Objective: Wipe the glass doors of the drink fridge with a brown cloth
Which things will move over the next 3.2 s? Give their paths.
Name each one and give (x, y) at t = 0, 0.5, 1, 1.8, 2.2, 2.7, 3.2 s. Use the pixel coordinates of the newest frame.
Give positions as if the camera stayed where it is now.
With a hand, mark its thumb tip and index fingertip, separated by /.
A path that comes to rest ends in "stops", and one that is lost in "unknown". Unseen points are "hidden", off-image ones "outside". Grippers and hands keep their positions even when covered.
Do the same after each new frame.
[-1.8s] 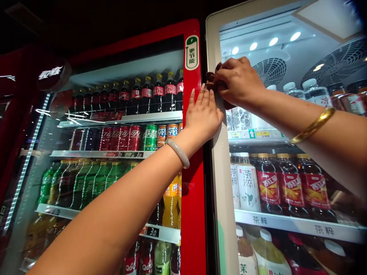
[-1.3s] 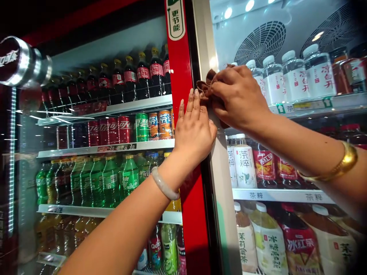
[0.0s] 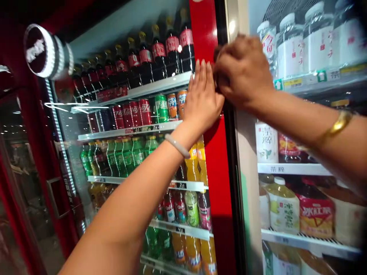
brown cloth: (222, 65) (240, 154) (247, 184) (245, 201) (251, 220) (253, 223) (253, 232)
left hand: (217, 97)/(215, 66) (230, 177)/(227, 149) (232, 209)/(233, 181) (235, 227)/(237, 199) (248, 247)/(241, 215) (254, 260)/(251, 229) outside/(249, 236)
right hand: (215, 73)/(215, 70) (225, 182)/(227, 164) (231, 206)/(236, 195) (237, 221)/(234, 213) (248, 241)/(239, 230) (250, 241)/(242, 233) (253, 250)/(245, 242)

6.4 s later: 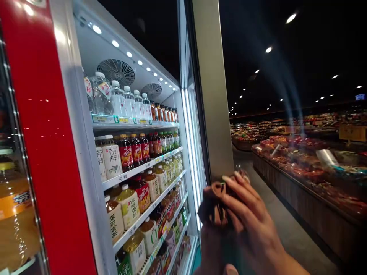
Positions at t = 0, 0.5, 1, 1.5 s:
brown cloth: (213, 203) (233, 163) (284, 147) (289, 69)
white-framed glass fridge door: (270, 153) (214, 149) (230, 136) (231, 127)
right hand: (232, 218)/(221, 197) (252, 173)/(239, 154) (295, 149)/(291, 129) (298, 80)/(288, 66)

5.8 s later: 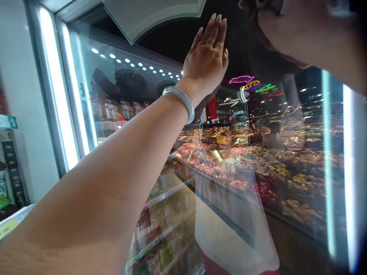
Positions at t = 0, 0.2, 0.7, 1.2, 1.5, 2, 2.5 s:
brown cloth: (267, 19) (230, 32) (245, 38) (238, 26) (228, 54) (193, 56) (180, 54)
white-framed glass fridge door: (218, 183) (219, 187) (211, 169) (211, 167) (210, 167) (200, 176) (187, 173)
left hand: (222, 51)/(226, 22) (217, 53)/(222, 30) (205, 64)/(208, 43) (194, 68)/(195, 46) (184, 72)/(185, 50) (161, 80)/(166, 61) (147, 89)/(149, 69)
right hand: (250, 21)/(265, 5) (225, 39)/(230, 25) (218, 58)/(210, 43) (210, 50)/(204, 36) (196, 66)/(188, 54) (172, 67)/(167, 61) (156, 70)/(154, 66)

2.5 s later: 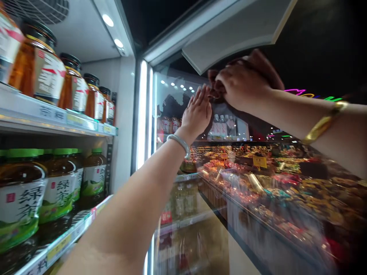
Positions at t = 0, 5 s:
brown cloth: (249, 73) (267, 211)
white-framed glass fridge door: (247, 195) (289, 229)
left hand: (207, 105)/(209, 88) (230, 210)/(221, 186)
right hand: (222, 89)/(217, 85) (266, 223)/(245, 198)

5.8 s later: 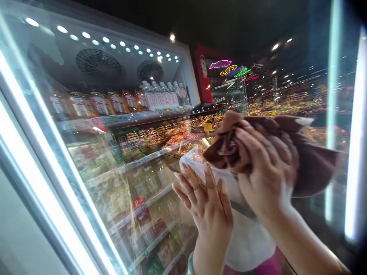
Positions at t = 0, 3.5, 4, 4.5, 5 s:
brown cloth: (270, 153) hidden (234, 219) (231, 221) (214, 228)
white-framed glass fridge door: (212, 176) (208, 167) (200, 170) stops
left hand: (214, 190)/(205, 170) (220, 240)/(216, 221) (198, 243)/(196, 222) (198, 245)/(194, 224) (199, 236)/(195, 215)

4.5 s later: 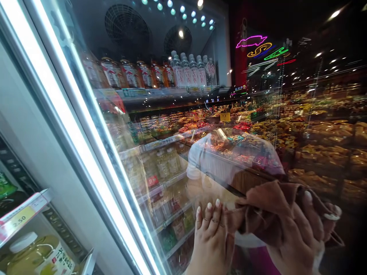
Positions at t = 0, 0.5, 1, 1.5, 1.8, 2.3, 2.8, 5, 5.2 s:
brown cloth: (278, 214) (249, 217) (248, 196) (239, 206) (233, 212) (223, 209) hidden (189, 221) (183, 212)
white-framed glass fridge door: (232, 157) (229, 156) (225, 145) (225, 145) (223, 143) (221, 143) (214, 144) (198, 155) (201, 156)
left hand: (231, 230)/(227, 209) (228, 221)/(226, 201) (223, 209)/(223, 190) (214, 216)/(218, 190) (198, 214)/(188, 191) (190, 210)/(182, 191) (188, 215)/(177, 194) (183, 248)/(169, 220) (173, 244)/(158, 217)
right hand: (264, 222)/(265, 211) (246, 220)/(240, 214) (241, 202)/(239, 189) unknown

